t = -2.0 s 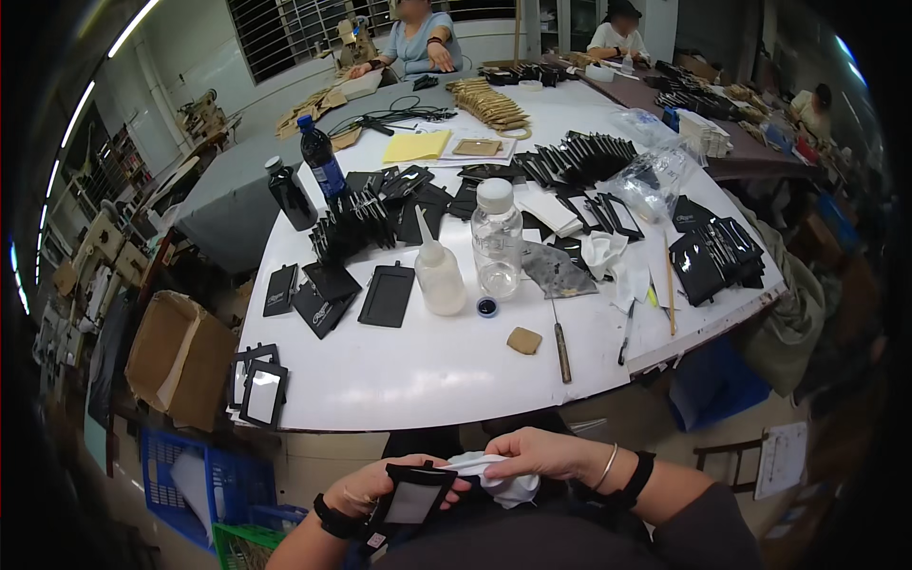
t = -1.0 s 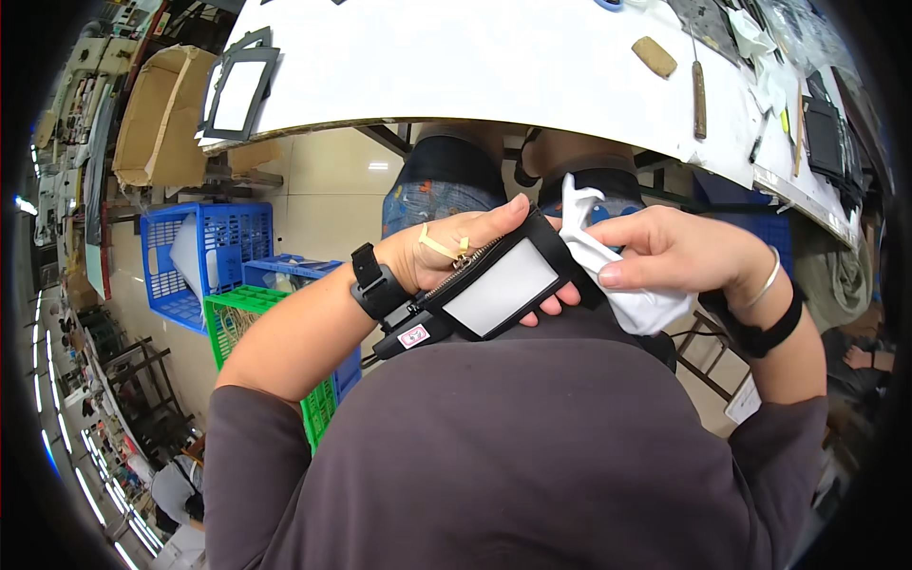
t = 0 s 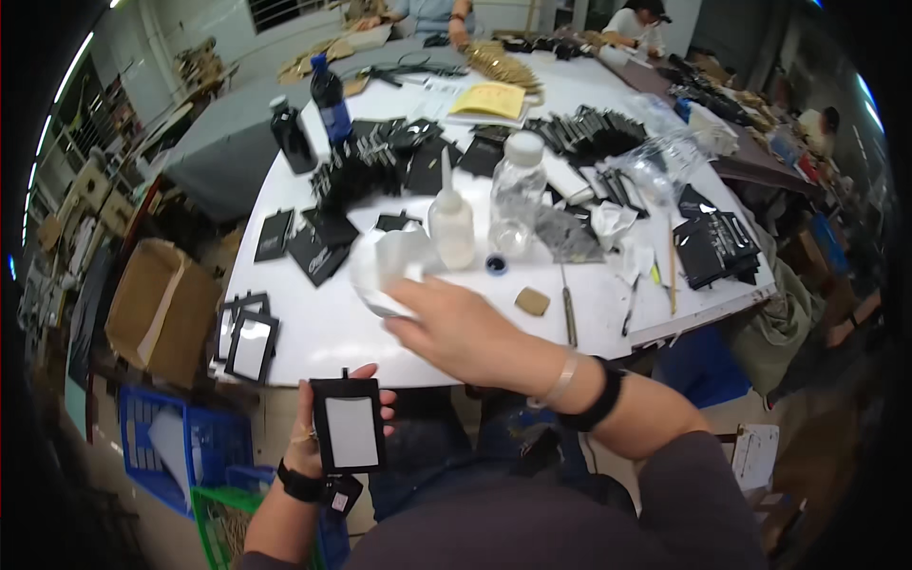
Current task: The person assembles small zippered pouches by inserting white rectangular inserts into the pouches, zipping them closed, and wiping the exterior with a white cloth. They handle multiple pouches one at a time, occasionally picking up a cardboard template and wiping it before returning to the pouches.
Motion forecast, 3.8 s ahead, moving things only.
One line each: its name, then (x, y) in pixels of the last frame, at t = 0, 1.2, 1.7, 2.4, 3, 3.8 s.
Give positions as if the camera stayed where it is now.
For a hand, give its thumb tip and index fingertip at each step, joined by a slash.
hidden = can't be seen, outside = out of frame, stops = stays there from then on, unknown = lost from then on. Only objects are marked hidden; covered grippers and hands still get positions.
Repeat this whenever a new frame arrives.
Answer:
black zippered card pouch: (349, 425) (349, 326) stops
tan card pouch: hidden hidden hidden (521, 101) (498, 429) (460, 436)
yellow paper booklet: (487, 100) (487, 100) (486, 65) (484, 75) (489, 113) (489, 113)
left hand: (298, 376)/(372, 371) (341, 339)/(307, 310) (340, 340)/(307, 314) (341, 339)/(308, 310) (423, 369)/(479, 366) (447, 435)/(454, 411)
right hand: (394, 329)/(395, 299) (537, 107)/(538, 108) (502, 108)/(501, 109) (531, 109)/(534, 68) (565, 446)/(488, 369) (475, 428)/(473, 399)

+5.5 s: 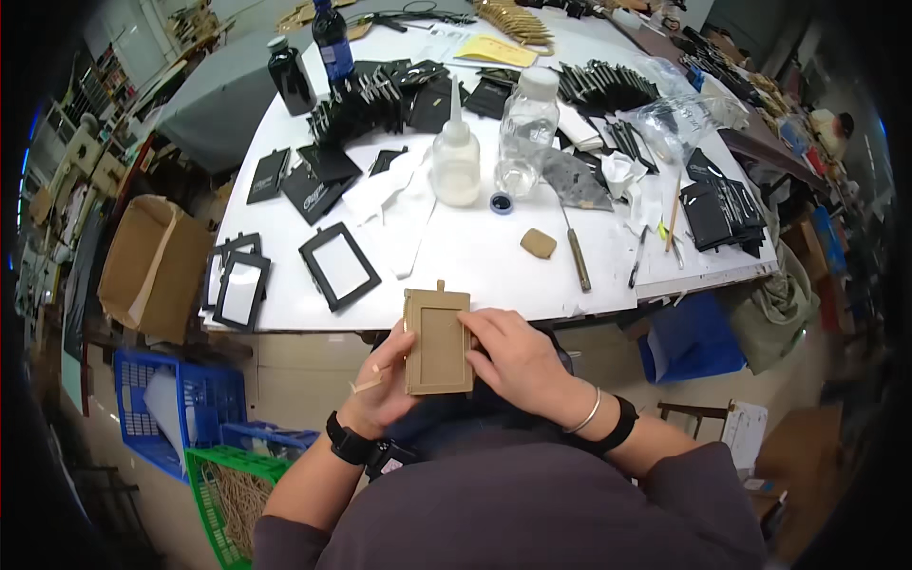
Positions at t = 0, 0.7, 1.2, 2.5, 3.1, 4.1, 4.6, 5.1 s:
white wiping cloth: (395, 202) (406, 203) (407, 227) stops
tan card pouch: (437, 342) (364, 335) (354, 329) (478, 466) (436, 391) (413, 329) stops
white wiping cloth: (623, 174) (623, 174) (623, 174) (581, 425) (529, 347) (557, 95) (677, 230) (677, 259)
clear plastic bottle with white cap: (527, 134) (527, 134) (527, 134) (527, 134) (527, 134) (531, 146) (688, 142) (685, 143)
left hand: (407, 328)/(442, 312) (314, 313)/(377, 297) (306, 303)/(369, 291) (353, 449)/(514, 402) (374, 374)/(470, 353) (374, 289)/(432, 281) (374, 291)/(426, 278) (374, 294)/(434, 292)
right hand: (475, 355)/(467, 318) (415, 260)/(423, 248) (517, 241)/(526, 236) (556, 383)/(506, 365) (563, 314)/(535, 321) (533, 88)/(569, 69) (736, 176)/(718, 171) (734, 176)/(719, 170)

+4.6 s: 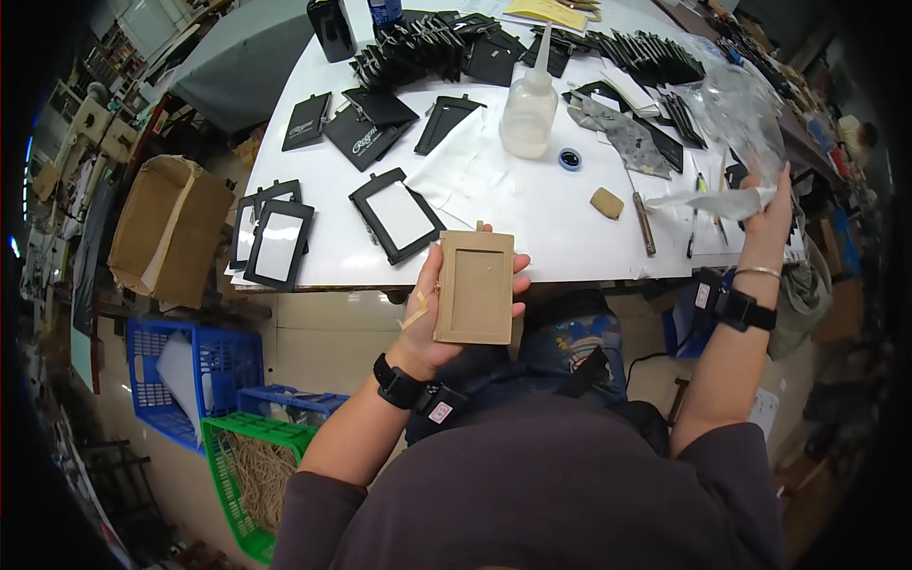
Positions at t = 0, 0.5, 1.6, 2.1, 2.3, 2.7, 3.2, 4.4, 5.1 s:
tan card pouch: (475, 286) (473, 289) (502, 299) stops
white wiping cloth: (724, 204) (729, 230) (543, 284) (529, 298) (530, 288) (531, 301) (527, 277) (538, 291) (530, 280)
clear plastic bottle with white cap: (741, 121) (741, 121) (622, 111) stops
left hand: (436, 242)/(493, 229) (437, 245)/(500, 245) (484, 267)/(500, 265) stops
right hand: (784, 161)/(766, 153) (784, 160)/(769, 152) (552, 303)/(545, 291) (541, 318)/(532, 304) (543, 317)/(535, 303) (541, 323)/(538, 315) (538, 314)/(540, 308) stops

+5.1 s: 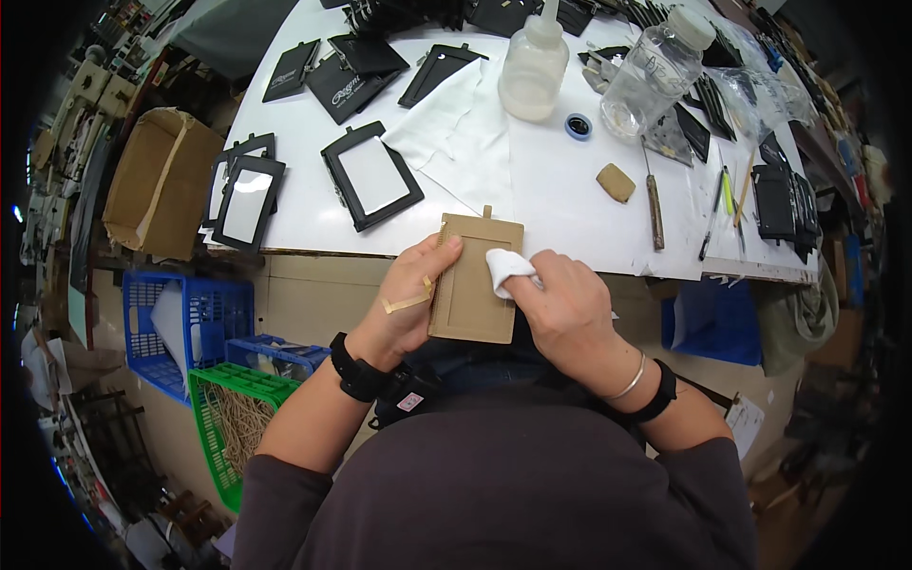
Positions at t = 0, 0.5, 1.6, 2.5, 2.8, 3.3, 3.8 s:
tan card pouch: (476, 278) (477, 278) (474, 279) (504, 261) (502, 261) (510, 270) (485, 276)
white wiping cloth: (509, 269) (544, 263) (500, 267) (535, 252) (531, 254) (536, 251) (522, 263)
left hand: (459, 235)/(479, 242) (451, 230)/(484, 238) (453, 237)/(477, 242) (484, 214)/(511, 221) (483, 212)/(511, 222) (486, 221)/(509, 228) (458, 230)/(486, 237)
right hand: (523, 296)/(521, 289) (544, 296)/(537, 279) (530, 296)/(519, 289) (556, 275)/(539, 253) (551, 275)/(531, 252) (552, 279)/(537, 261) (544, 282)/(530, 266)

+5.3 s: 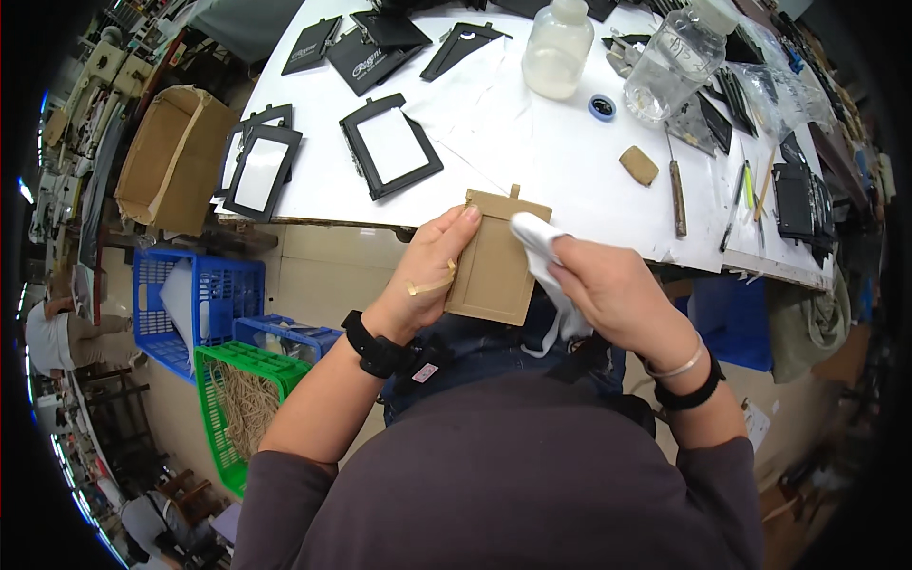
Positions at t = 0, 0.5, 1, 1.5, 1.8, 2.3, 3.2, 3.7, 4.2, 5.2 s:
tan card pouch: (497, 258) (498, 256) (496, 251) (495, 251) (489, 256) (476, 261) outside hidden hidden hidden
white wiping cloth: (542, 249) (533, 273) (561, 397) (498, 317) (591, 268) (788, 161) hidden hidden hidden hidden
left hand: (472, 205)/(499, 215) (475, 202)/(503, 215) (471, 200)/(499, 213) (470, 203)/(500, 212) (471, 205)/(503, 214) (444, 205)/(483, 211) (288, 205)/(337, 178) (377, 260)/(399, 224) (471, 316)/(494, 283) outside
right hand: (553, 276)/(545, 263) (566, 320)/(550, 310) (595, 400)/(576, 398) (537, 340)/(516, 329) (628, 227)/(616, 199) (827, 115)/(834, 105) outside unknown

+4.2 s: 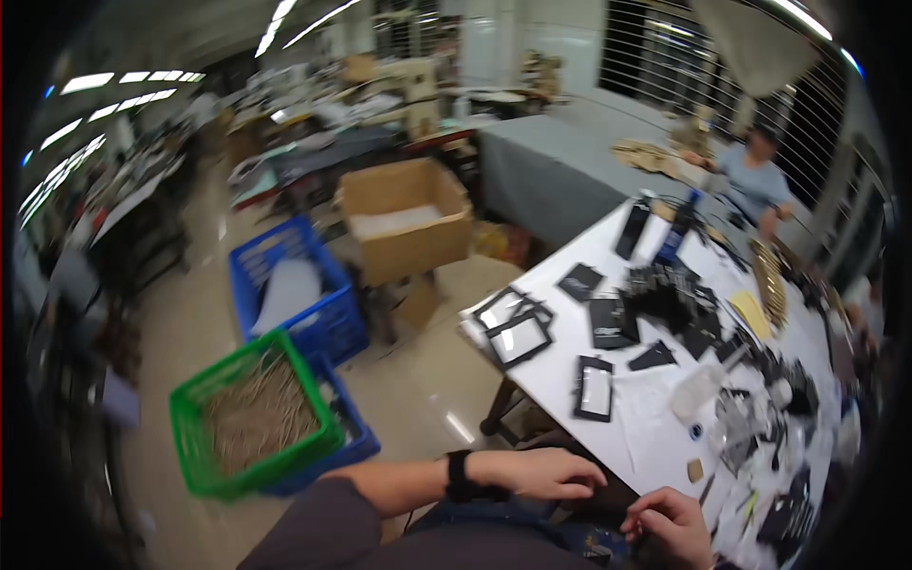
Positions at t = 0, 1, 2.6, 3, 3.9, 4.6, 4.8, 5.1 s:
black zippered card pouch: (594, 389) (594, 389) (594, 389) (594, 389) (568, 462) (578, 450) (554, 465) (554, 469)
left hand: (580, 491)/(592, 483) outside unknown
right hand: (639, 510)/(628, 508) (585, 530)/(596, 523) (583, 519)/(584, 518) (582, 467)/(592, 450) (599, 473)/(583, 473) (572, 490)/(587, 470) (601, 489)/(605, 487) (601, 495)/(598, 491)

